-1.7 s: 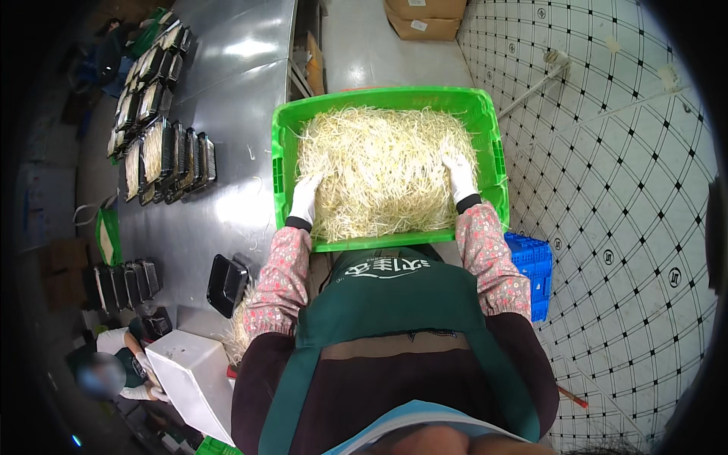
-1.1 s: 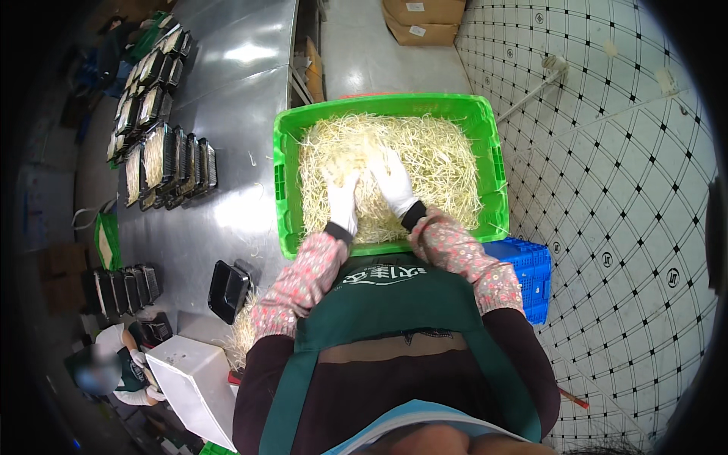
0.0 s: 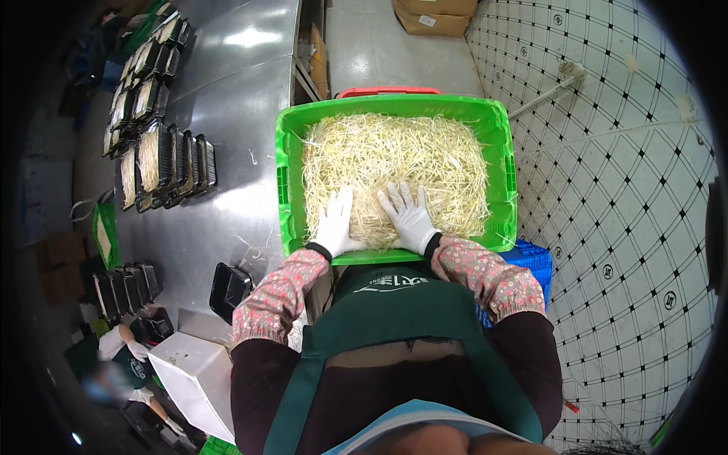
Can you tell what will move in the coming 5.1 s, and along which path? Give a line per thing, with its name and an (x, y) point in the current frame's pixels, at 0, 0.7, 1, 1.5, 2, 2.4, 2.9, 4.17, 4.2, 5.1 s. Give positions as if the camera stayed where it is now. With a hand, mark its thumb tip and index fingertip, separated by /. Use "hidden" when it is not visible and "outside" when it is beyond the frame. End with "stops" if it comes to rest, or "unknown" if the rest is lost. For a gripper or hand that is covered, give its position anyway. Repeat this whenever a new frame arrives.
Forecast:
handful of bean sprouts: (375, 216) (358, 204) (372, 197) (384, 170) (379, 207) (386, 167) (377, 185) (368, 191) (366, 194) (365, 165)
left hand: (363, 242)/(348, 190) (337, 207)/(344, 191) (365, 221)/(374, 169) (370, 177)/(369, 162) (361, 208)/(369, 183) (378, 182)/(375, 123) (370, 188)/(368, 166) (234, 257)/(230, 246) (223, 266)/(218, 256) (236, 305)/(233, 308)
right hand: (393, 241)/(381, 189) (422, 147)/(424, 117) (392, 196)/(375, 143) (410, 170)/(406, 145) (400, 147)/(401, 124) (409, 184)/(398, 130) (445, 126)/(444, 114) (363, 215)/(360, 153) (365, 220)/(357, 160) (380, 186)/(372, 133)

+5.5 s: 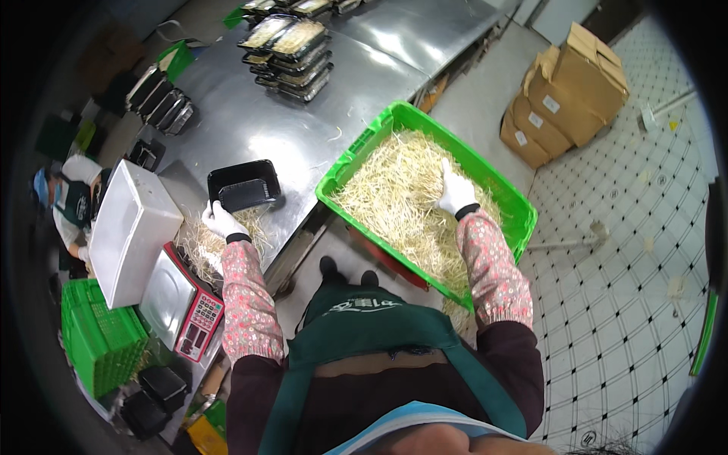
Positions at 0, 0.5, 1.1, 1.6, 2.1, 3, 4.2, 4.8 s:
black plastic tray: (243, 187) (202, 210) (163, 280) (166, 290) (167, 289) (162, 292) stops
handful of bean sprouts: (432, 182) (323, 155) (154, 286) (162, 291) (162, 287) (159, 288) (161, 294) (158, 296)
left hand: (214, 202)/(210, 205) (181, 224)/(170, 219) (160, 294)/(154, 292) (166, 294)/(152, 284) (166, 298)/(153, 290) (175, 290)/(151, 280) (167, 300)/(154, 291) (161, 319)/(142, 315)
right hand: (433, 201)/(448, 155) (343, 166)/(334, 125) (166, 286)/(146, 280) (180, 286)/(155, 272) (167, 252)/(169, 243) (176, 272)/(153, 261) (171, 293)/(157, 283) (194, 235)/(195, 226)

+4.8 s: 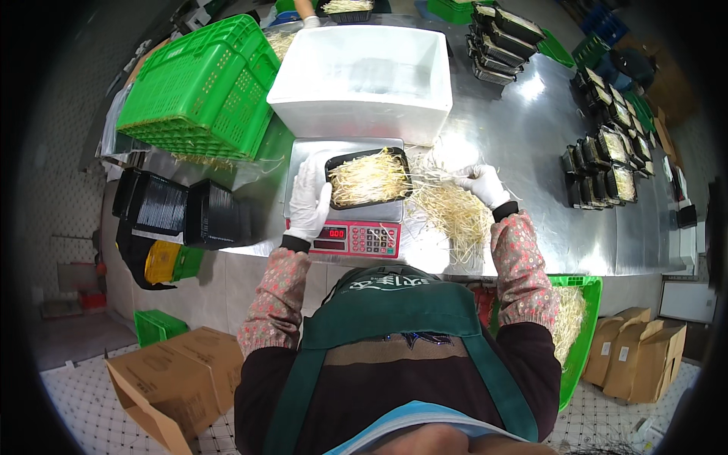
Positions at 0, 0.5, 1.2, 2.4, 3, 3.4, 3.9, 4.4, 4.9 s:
black plastic tray: (369, 179) (367, 176) (367, 175) (358, 172) stops
left hand: (331, 188)/(317, 160) (378, 187)/(375, 158) (383, 196)/(369, 159) (372, 193)/(359, 150) (368, 164)/(370, 139) (321, 147)/(318, 126) (276, 181)/(274, 169) (265, 214)/(262, 203) (247, 218)/(244, 207)
right hand: (453, 186)/(457, 178) (405, 181)/(407, 178) (364, 180)/(372, 156) (437, 157)/(436, 151) (371, 178)/(373, 178) (395, 98)/(383, 75) (383, 74)/(383, 72) (402, 99)/(391, 77) (405, 42)/(410, 43)

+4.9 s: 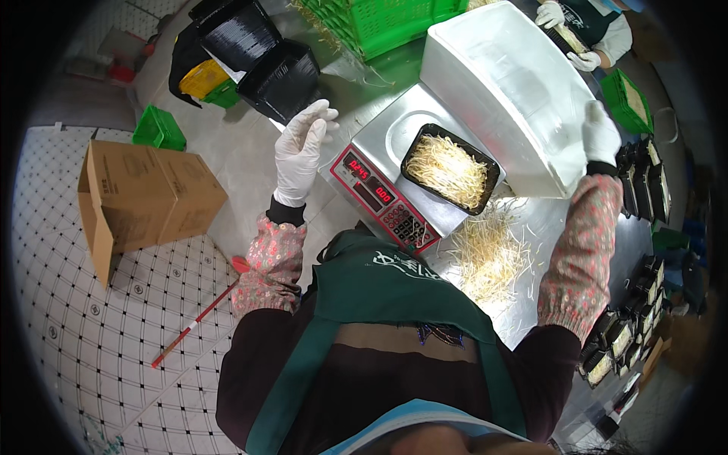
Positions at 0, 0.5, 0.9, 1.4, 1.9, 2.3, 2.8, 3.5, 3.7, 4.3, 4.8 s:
black plastic tray: (449, 169) (449, 169) (449, 169) (449, 169) (449, 169) (447, 162) (446, 162) (477, 173) (481, 201) (627, 352) (624, 340)
handful of bean sprouts: (448, 169) (448, 169) (448, 169) (448, 169) (448, 169) (446, 163) (446, 162) (477, 173) (481, 201) (629, 354) (627, 341)
clear plastic lid: (571, 127) (481, 161) (463, 201) (450, 172) (455, 174) (449, 163) (448, 162) (481, 176) (486, 206) (629, 355) (627, 341)
clear plastic lid: hidden (479, 155) (471, 200) (587, 185) (587, 201) (587, 201) (587, 201) hidden hidden hidden hidden
left hand: (321, 122)/(327, 106) (435, 122)/(448, 106) (424, 154)/(444, 152) (400, 155)/(400, 138) (407, 162)/(412, 148) (427, 121)/(430, 110) (429, 121)/(428, 119) (439, 163)/(438, 150) (473, 195)/(479, 184) (504, 238)/(509, 223) (453, 163)/(456, 151)
right hand: (587, 108)/(588, 112) (518, 206)/(526, 167) (513, 194)/(513, 179) (596, 202)/(594, 195) (549, 210)/(567, 194) (493, 161)/(496, 155) (485, 155)/(483, 157) (474, 224)/(482, 228) (481, 247)/(485, 246) (622, 359)/(618, 361) (620, 357)/(614, 355)

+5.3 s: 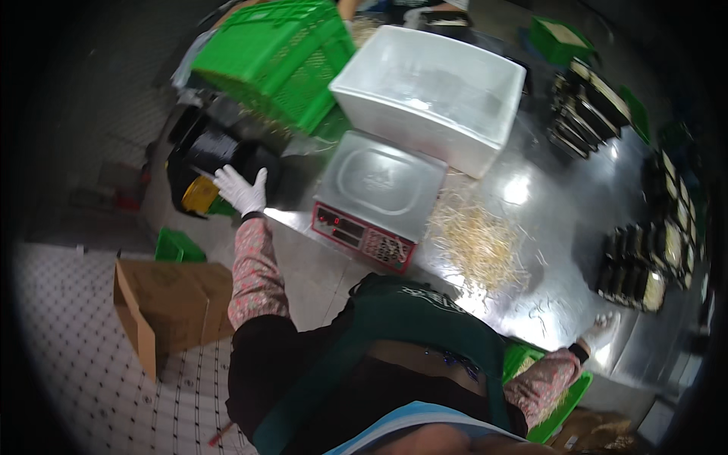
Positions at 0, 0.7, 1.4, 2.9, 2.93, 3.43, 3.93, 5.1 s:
black plastic tray: hidden (234, 162) (538, 238) (540, 262) stops
large clump of bean sprouts: hidden hidden hidden (531, 379) (531, 379) (520, 389) (523, 380) (515, 387)
left hand: (262, 171)/(227, 166) (236, 172)/(236, 177) (516, 241)/(524, 241) (559, 373)/(570, 359) (561, 373)/(571, 360) (538, 391)/(535, 382) (534, 369)/(542, 355) (530, 361)/(515, 347)
right hand: (616, 313)/(616, 308) (388, 255)/(391, 231) (441, 369)/(460, 368) (547, 394)/(541, 404) (546, 393)/(540, 403) (523, 408)/(515, 411) (546, 381)/(540, 382) (525, 410)/(526, 406)

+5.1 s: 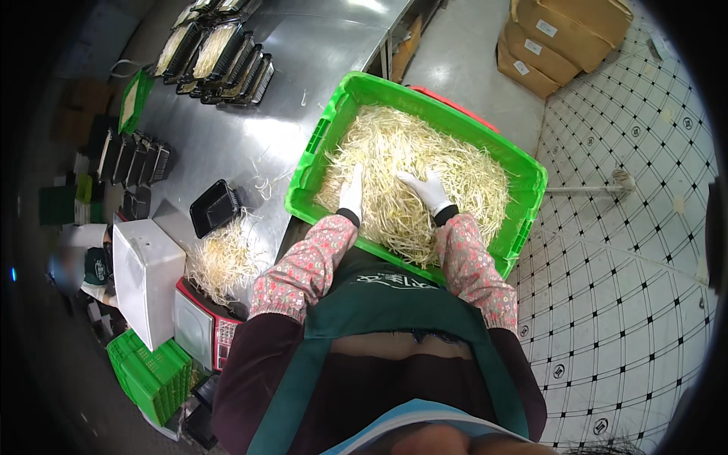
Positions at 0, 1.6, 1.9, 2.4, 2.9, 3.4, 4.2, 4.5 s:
large clump of bean sprouts: (389, 182) (447, 195) (469, 193) (481, 193) stops
left hand: (355, 167)/(355, 178) (392, 174)/(412, 181) (455, 185)/(435, 182) (405, 188)/(408, 187) (367, 183)/(368, 182) (373, 181)/(370, 179) (364, 181)/(365, 178) (375, 184)/(375, 146)
right hand: (401, 175)/(413, 165) (453, 186)/(472, 166) (490, 186)/(518, 173) (458, 194)/(483, 171) (413, 200)/(423, 175) (419, 198)/(446, 182) (388, 160)/(401, 141) (382, 179)/(406, 156)

